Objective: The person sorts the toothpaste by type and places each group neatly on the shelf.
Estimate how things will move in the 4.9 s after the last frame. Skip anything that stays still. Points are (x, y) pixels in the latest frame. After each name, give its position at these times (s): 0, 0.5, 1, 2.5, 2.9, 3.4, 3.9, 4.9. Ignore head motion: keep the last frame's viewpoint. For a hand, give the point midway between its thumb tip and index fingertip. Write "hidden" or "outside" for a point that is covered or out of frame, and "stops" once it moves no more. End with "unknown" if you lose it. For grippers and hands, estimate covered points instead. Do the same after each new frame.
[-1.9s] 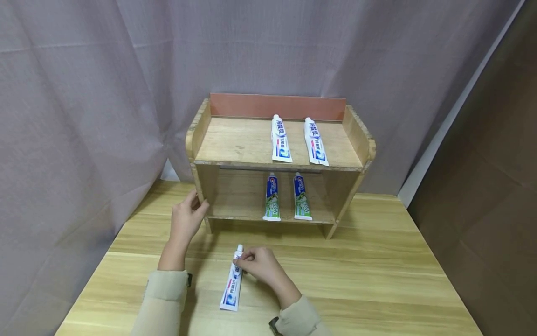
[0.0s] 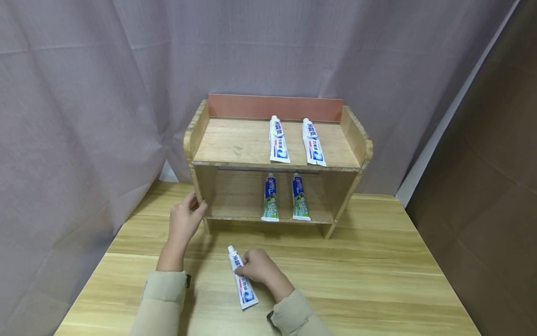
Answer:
white and blue toothpaste tube: (242, 278) (243, 278) (243, 277) (247, 270) (248, 267) (247, 265) (249, 260) (248, 250)
right hand: (251, 270) (250, 271) (250, 269) (253, 263) (255, 259) (254, 256) (256, 251) (255, 241)

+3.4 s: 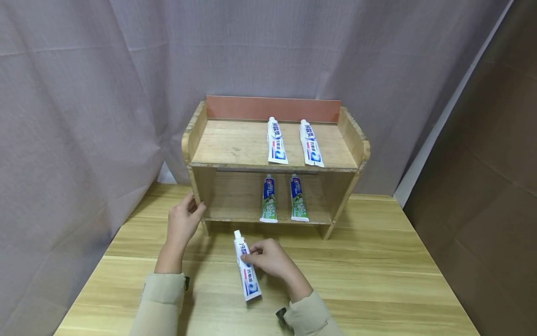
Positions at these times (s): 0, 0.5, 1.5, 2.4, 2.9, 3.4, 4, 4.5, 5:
white and blue toothpaste tube: (246, 266) (247, 261) (246, 251) (245, 241) (244, 233) (242, 212) (240, 195) (238, 179) (235, 174)
right hand: (253, 257) (255, 252) (254, 242) (252, 232) (251, 224) (249, 205) (247, 188) (245, 171) (242, 168)

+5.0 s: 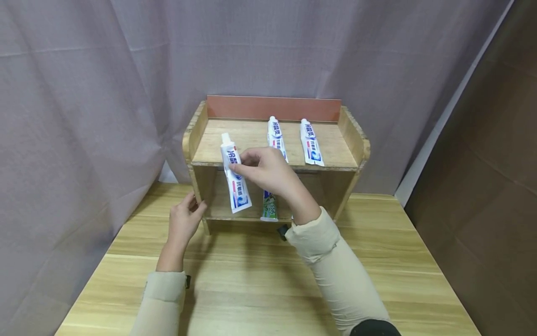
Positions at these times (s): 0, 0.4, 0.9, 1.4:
white and blue toothpaste tube: (235, 174) (233, 168) (234, 141) (234, 139)
right hand: (242, 167) (241, 161) (243, 133) (246, 130)

